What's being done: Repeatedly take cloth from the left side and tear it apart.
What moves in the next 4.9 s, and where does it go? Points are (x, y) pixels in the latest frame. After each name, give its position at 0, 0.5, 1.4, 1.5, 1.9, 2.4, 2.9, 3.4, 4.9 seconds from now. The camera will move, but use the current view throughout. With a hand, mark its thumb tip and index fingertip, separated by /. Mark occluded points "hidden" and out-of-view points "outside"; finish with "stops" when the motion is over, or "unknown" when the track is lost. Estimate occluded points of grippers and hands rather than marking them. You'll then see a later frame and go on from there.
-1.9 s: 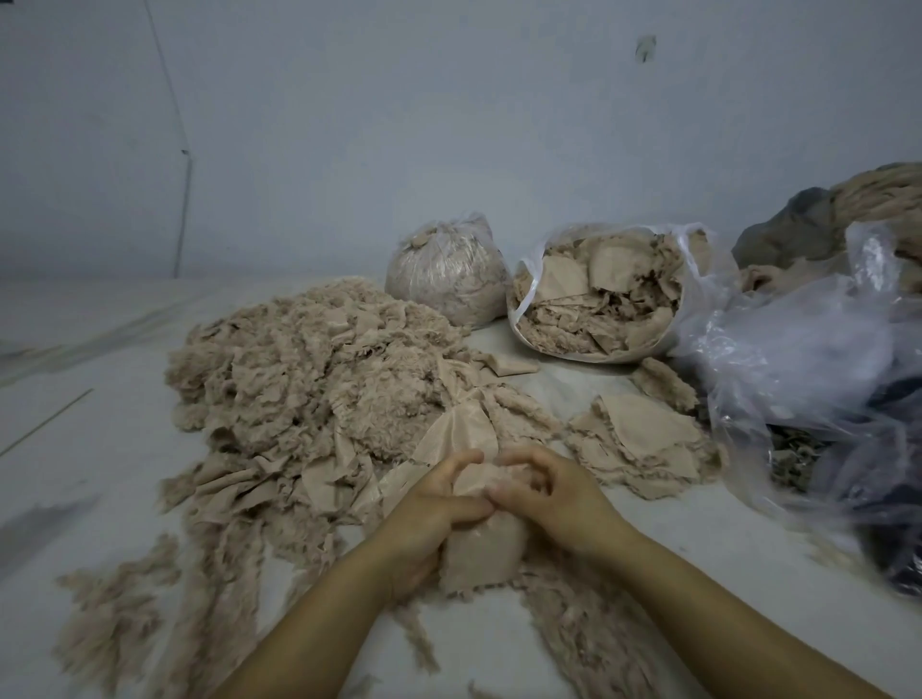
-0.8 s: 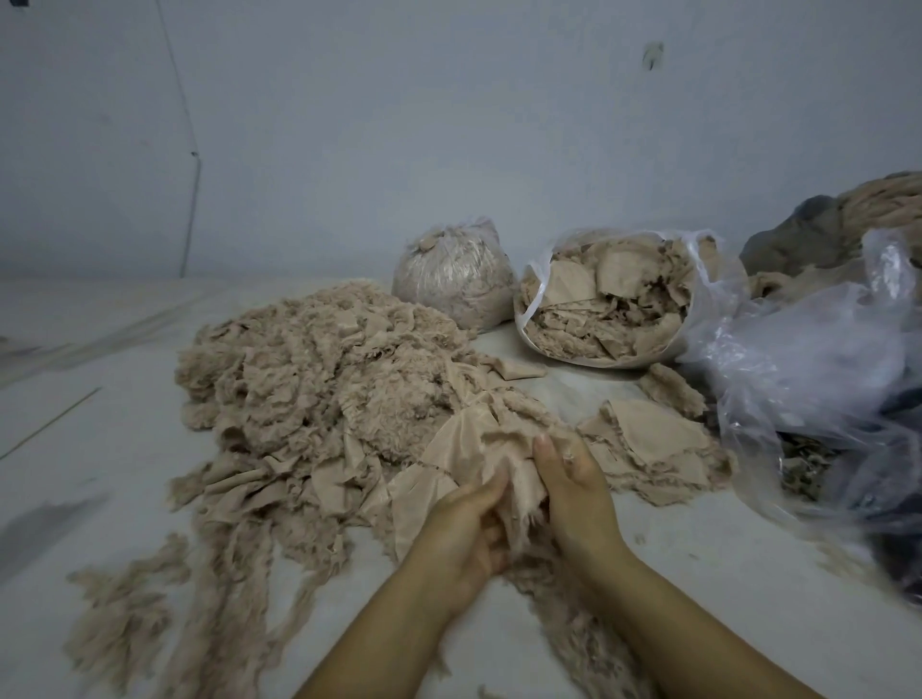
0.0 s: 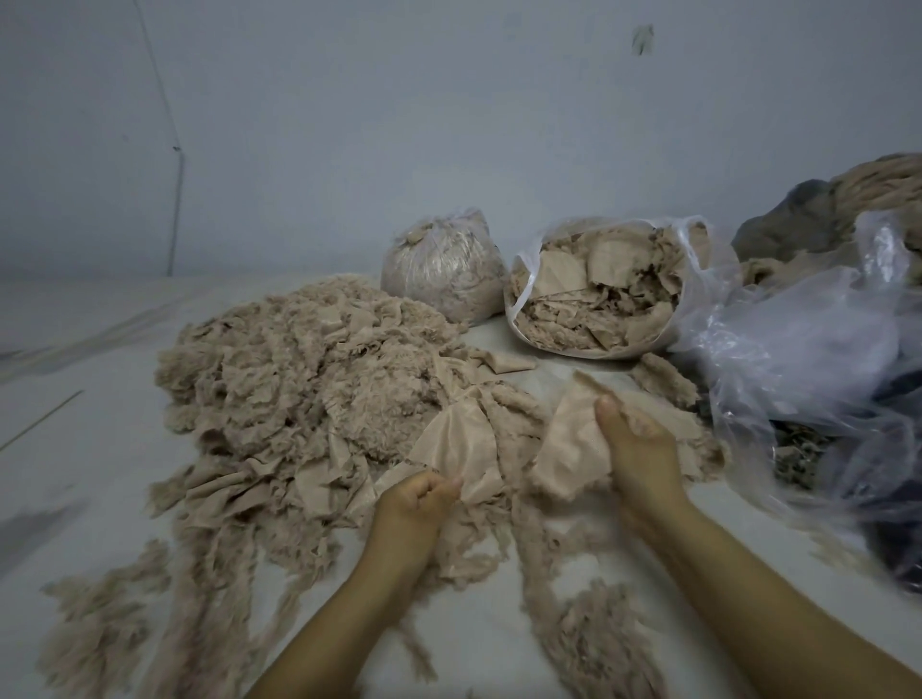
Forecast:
beige cloth piece: (573, 440) (634, 432) stops
beige cloth piece: (409, 509) (420, 518) (395, 508) (402, 533) (439, 515) (454, 481) (454, 488) (482, 510) (411, 476)
large crumpled beige furry fabric: (396, 399) (391, 405) (379, 415) (377, 414) (388, 406) (383, 393) stops
left hand: (457, 472)/(456, 507) (350, 511)/(345, 515) (348, 540)/(362, 524) (394, 547)/(415, 485) (410, 466)/(386, 457) (433, 465)/(462, 454) (437, 438)/(432, 445) (497, 447)/(487, 479) (381, 417)/(397, 416)
right hand: (598, 398)/(584, 417) (492, 545)/(488, 531) (425, 537)/(423, 557) (436, 543)/(417, 554) (475, 519)/(460, 529) (451, 463)/(455, 503) (458, 500)/(488, 469) (493, 445)/(486, 457) (457, 516)/(459, 503)

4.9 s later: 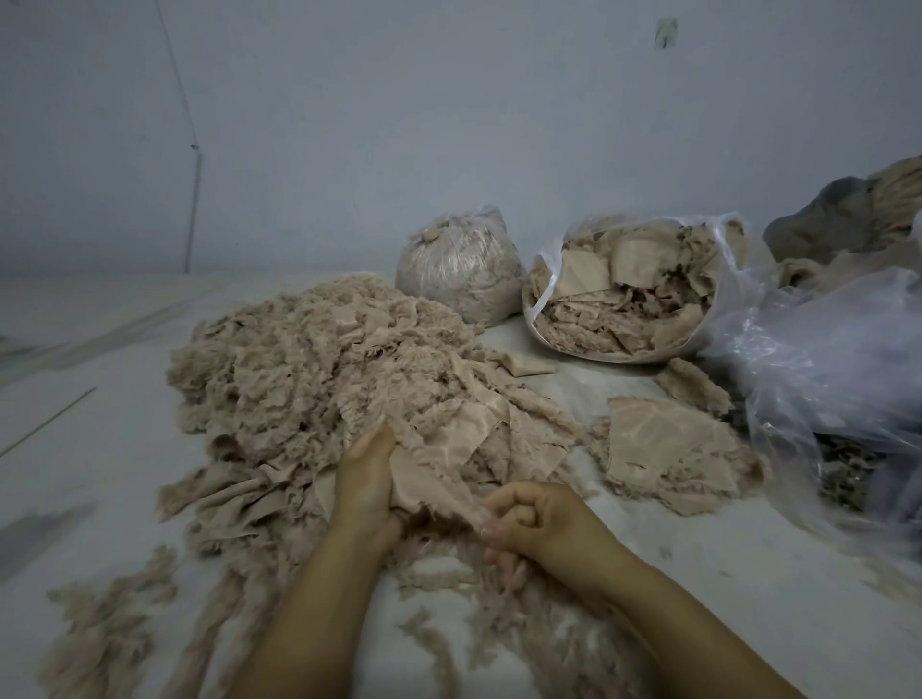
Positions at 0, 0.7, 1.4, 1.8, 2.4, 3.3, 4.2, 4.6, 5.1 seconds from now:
beige cloth piece: (428, 487) (502, 499) (660, 424) (660, 424) (660, 424) (660, 424) (660, 424) hidden hidden
beige cloth piece: (464, 432) (462, 432) (460, 432) (463, 433) (512, 471) (533, 469) (519, 468) (638, 428) (647, 422)
large crumpled beige furry fabric: (403, 396) (403, 396) (411, 379) (412, 389) (412, 389) (412, 389) (412, 389) (406, 404) (409, 410)
left hand: (396, 422)/(412, 422) (488, 443)/(481, 486) (438, 433)/(436, 414) (448, 430)/(426, 394) (462, 430)/(475, 445) (493, 443)/(500, 445) (547, 500)/(534, 462) (503, 471)/(509, 480) (509, 505)/(517, 502)
right hand: (476, 531)/(478, 517) (527, 447)/(515, 470) (500, 463)/(504, 472) (500, 463)/(495, 482) (534, 435)/(532, 452) (539, 428)/(530, 447) (549, 425)/(539, 430) (663, 387)/(653, 401) (498, 413)/(488, 439)

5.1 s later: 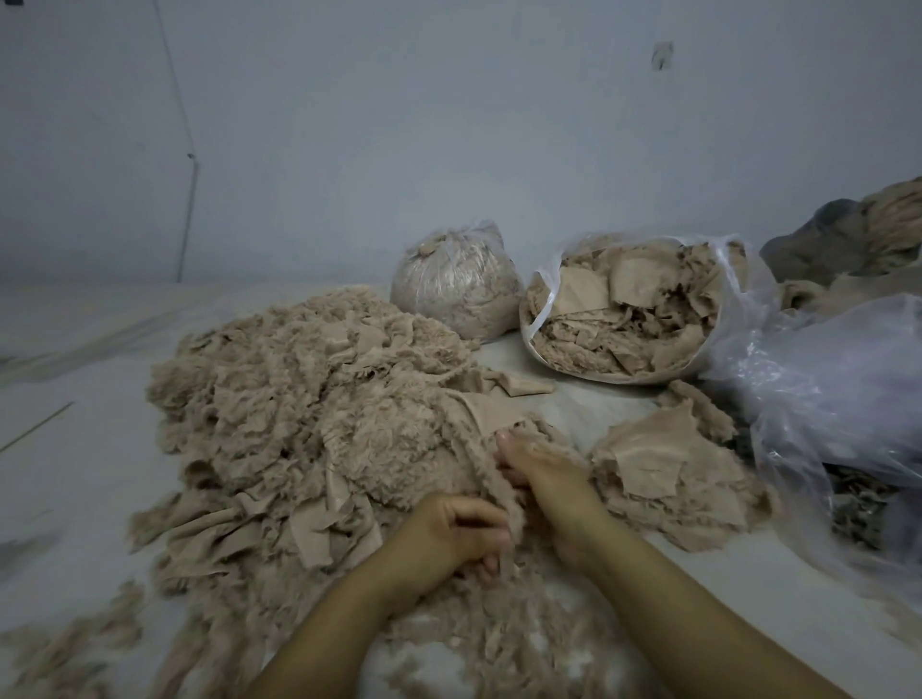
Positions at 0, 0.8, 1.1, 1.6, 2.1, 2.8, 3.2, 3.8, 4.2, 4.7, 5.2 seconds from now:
beige cloth piece: hidden (483, 458) (461, 493) (496, 527) (521, 532) (544, 550) (536, 547) (513, 550) (524, 535) (560, 501) (534, 530)
large crumpled beige furry fabric: (401, 440) (373, 427) (371, 436) (372, 436) (370, 448) (373, 444) stops
left hand: (505, 537)/(514, 536) (402, 412)/(459, 433) (434, 467)/(428, 479) (458, 480)/(480, 464) (513, 514)/(539, 494) (503, 546)/(516, 491) (539, 481)/(527, 516) (496, 453)/(501, 486) (497, 452)/(514, 466) (472, 434)/(481, 478) (528, 474)/(527, 509)
right hand: (494, 438)/(484, 466) (469, 490)/(483, 501) (496, 520)/(503, 503) (506, 555)/(500, 549) (525, 533)/(527, 503) (548, 518)/(564, 530) (531, 520)/(550, 530) (514, 489)/(545, 519) (545, 470)/(556, 507) (578, 454)/(562, 473) (520, 501)/(535, 501)

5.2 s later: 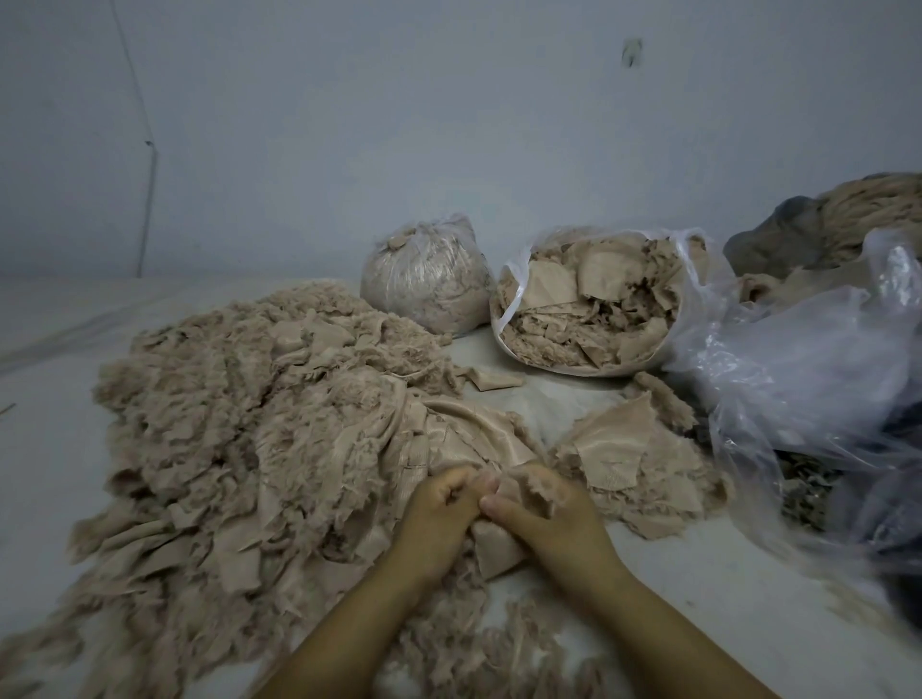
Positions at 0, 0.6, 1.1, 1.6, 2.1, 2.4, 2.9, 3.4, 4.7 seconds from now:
beige cloth piece: (497, 526) (525, 487) (535, 465) (557, 454) (616, 439) stops
beige cloth piece: hidden (473, 429) (473, 429) (487, 450) (484, 458) (460, 489) (483, 496) (472, 543) (498, 537)
left hand: (491, 469)/(490, 505) (482, 471)/(494, 496) (473, 463)/(483, 502) (468, 474)/(464, 493) (463, 509)/(483, 470) (408, 531)/(398, 550) (462, 499)/(451, 451) (494, 465)/(491, 473) (502, 476)/(498, 502)
right hand: (483, 497)/(499, 496) (559, 455)/(563, 472) (558, 405)/(554, 420) (559, 423)/(556, 422) (505, 472)/(499, 445) (489, 474)/(482, 474) (493, 497)/(507, 506) (465, 527)/(474, 529) (507, 469)/(521, 508)

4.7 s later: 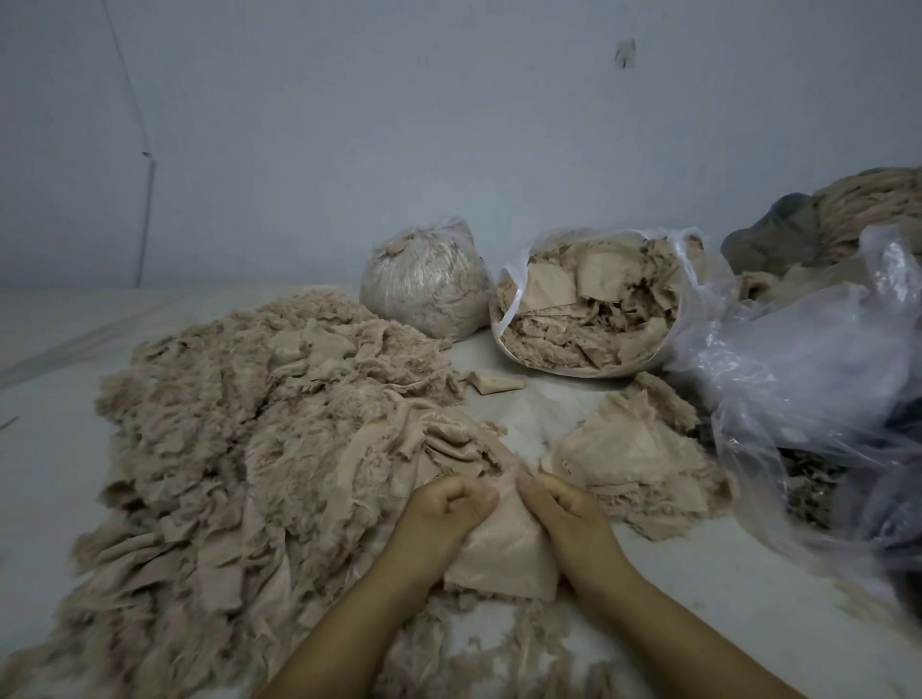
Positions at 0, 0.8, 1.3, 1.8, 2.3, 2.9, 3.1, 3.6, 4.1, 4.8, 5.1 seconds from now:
beige cloth piece: (504, 545) (511, 517) (510, 492) (530, 458) (596, 441) (621, 443) stops
beige cloth piece: hidden hidden hidden hidden hidden (448, 519) (471, 537) (469, 532) (497, 522) (490, 571) (486, 567)
left hand: (506, 482)/(504, 508) (451, 447)/(469, 475) (436, 435)/(462, 430) (476, 450)/(488, 465) (446, 448)/(470, 457) (431, 476)/(462, 461) (442, 479)/(445, 444) (455, 478)/(469, 488) (453, 466)/(465, 454) (503, 511)/(507, 535) (497, 514)/(499, 537)
right hand: (512, 475)/(526, 514) (539, 457)/(536, 483) (538, 427)/(528, 447) (538, 394)/(535, 414) (613, 393)/(626, 391) (442, 544)/(483, 563) (477, 546)/(494, 557) (461, 539)/(487, 509) (517, 486)/(504, 497) (525, 482)/(523, 504) (527, 476)/(527, 496)

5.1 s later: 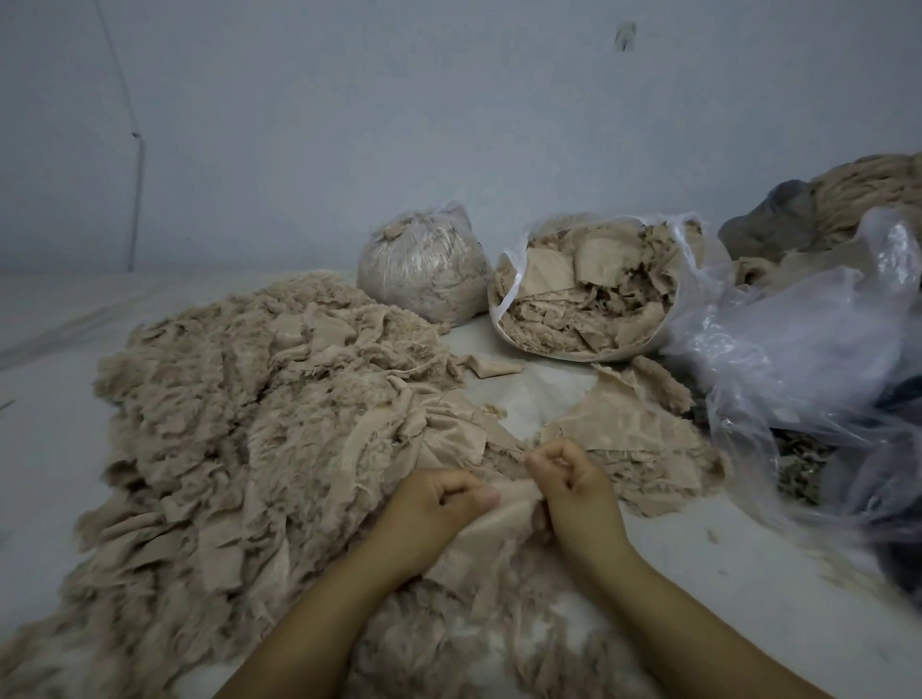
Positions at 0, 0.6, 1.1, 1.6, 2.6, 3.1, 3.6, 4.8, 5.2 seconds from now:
beige cloth piece: (487, 540) (443, 503) (508, 505) (601, 425) (637, 424) stops
beige cloth piece: hidden hidden hidden hidden (409, 474) (436, 471) (484, 551) (533, 546) (475, 543)
left hand: (497, 490)/(500, 511) (449, 441)/(466, 451) (474, 447)/(460, 491) (442, 436)/(449, 442) (369, 465)/(383, 457) (322, 537)/(328, 493) (447, 523)/(431, 527) (485, 466)/(489, 503) (463, 471)/(453, 500)
right hand: (526, 455)/(527, 473) (516, 455)/(508, 488) (530, 429)/(528, 467) (636, 389)/(645, 367) (497, 456)/(508, 475) (550, 493)/(529, 477) (544, 535)/(560, 574) (555, 491)/(579, 519) (544, 509)/(574, 541)

